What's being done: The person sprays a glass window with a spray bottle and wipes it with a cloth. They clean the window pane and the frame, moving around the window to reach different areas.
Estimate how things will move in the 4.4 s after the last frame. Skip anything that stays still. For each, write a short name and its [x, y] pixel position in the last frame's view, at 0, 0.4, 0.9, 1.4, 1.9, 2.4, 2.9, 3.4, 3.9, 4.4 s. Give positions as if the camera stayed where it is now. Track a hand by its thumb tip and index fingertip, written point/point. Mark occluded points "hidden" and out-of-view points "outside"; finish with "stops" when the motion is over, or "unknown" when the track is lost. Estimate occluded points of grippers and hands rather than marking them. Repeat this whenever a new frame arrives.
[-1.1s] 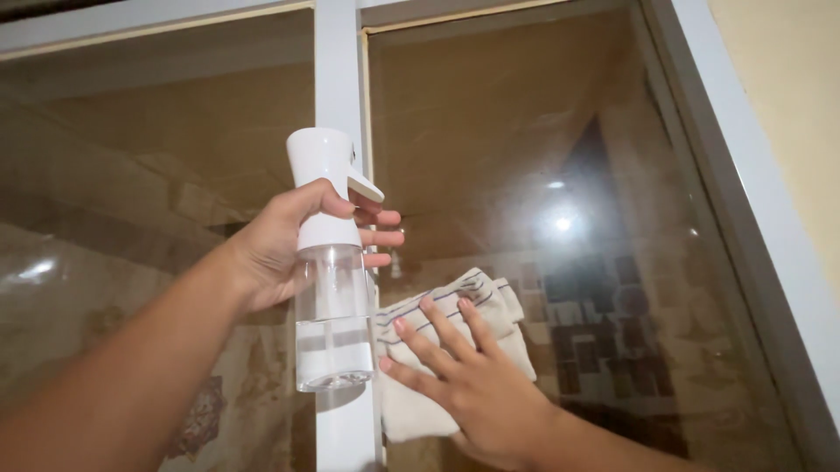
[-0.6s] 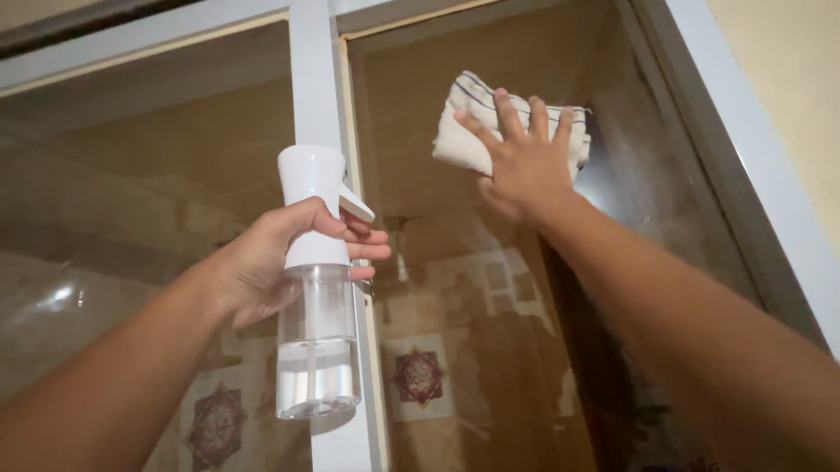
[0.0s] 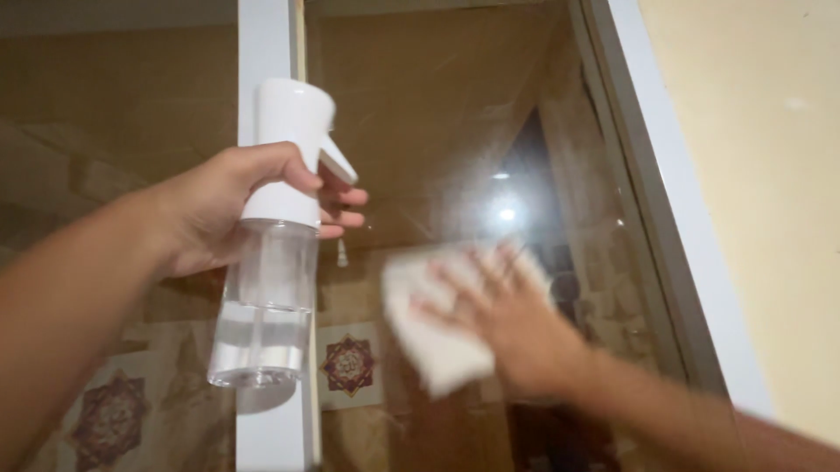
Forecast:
clear spray bottle with white top: [277, 233] [347, 245] [350, 257] [347, 255] [356, 259] [344, 262] [367, 264] [373, 275] [383, 288] [393, 289]
white striped cloth: [459, 312] [537, 174] [540, 317] [557, 182] [567, 297] [551, 185] [714, 314] [612, 120] [628, 209] [645, 228]
left hand: [314, 188]/[347, 184] [369, 196]/[407, 197] [372, 207]/[412, 210] [370, 204]/[398, 204] [373, 211]/[416, 205] [356, 209]/[402, 191] [388, 217]/[415, 210] [406, 233]/[422, 228] [410, 239]/[429, 228] [419, 236]/[454, 229]
right hand: [488, 346]/[415, 293] [529, 240]/[502, 156] [565, 383]/[489, 293] [558, 245]/[527, 168] [560, 362]/[526, 270] [554, 251]/[529, 165] [767, 285]/[702, 284] [618, 151]/[596, 96] [630, 260]/[610, 191] [628, 283]/[620, 197]

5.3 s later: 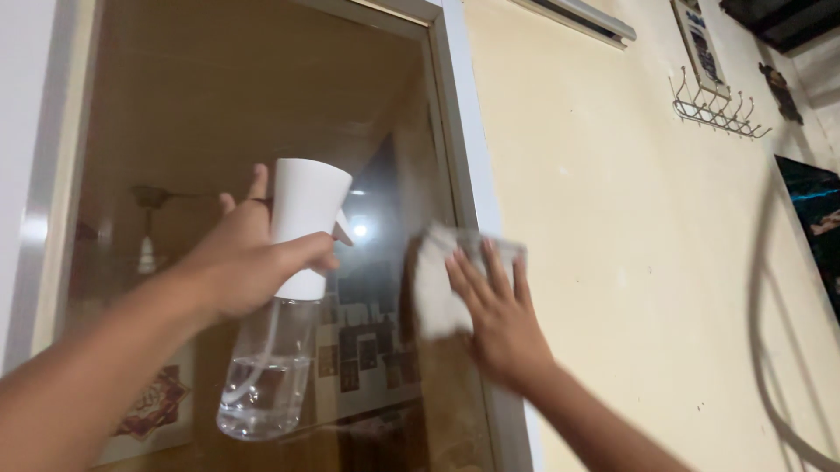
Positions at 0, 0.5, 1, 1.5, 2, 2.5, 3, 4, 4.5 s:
clear spray bottle with white top: [290, 302] [300, 311] [300, 306] [307, 301] [310, 301] [313, 293] [370, 386] [371, 428] [359, 421]
white striped cloth: [462, 279] [458, 299] [487, 315] [507, 381] [489, 307] [492, 416] [481, 302] [495, 411] [468, 350]
left hand: [330, 255]/[344, 250] [334, 269]/[350, 250] [333, 268]/[358, 247] [339, 265]/[339, 201] [341, 269]/[286, 177] [343, 264]/[343, 219] [399, 342]/[422, 333] [398, 393]/[422, 373] [384, 388]/[411, 372]
right hand: [459, 331]/[449, 261] [468, 346]/[443, 285] [463, 326]/[515, 274] [494, 408]/[527, 348] [489, 332]/[505, 268] [501, 451]/[506, 375] [484, 336]/[493, 276] [506, 454]/[513, 378] [473, 383]/[482, 321]

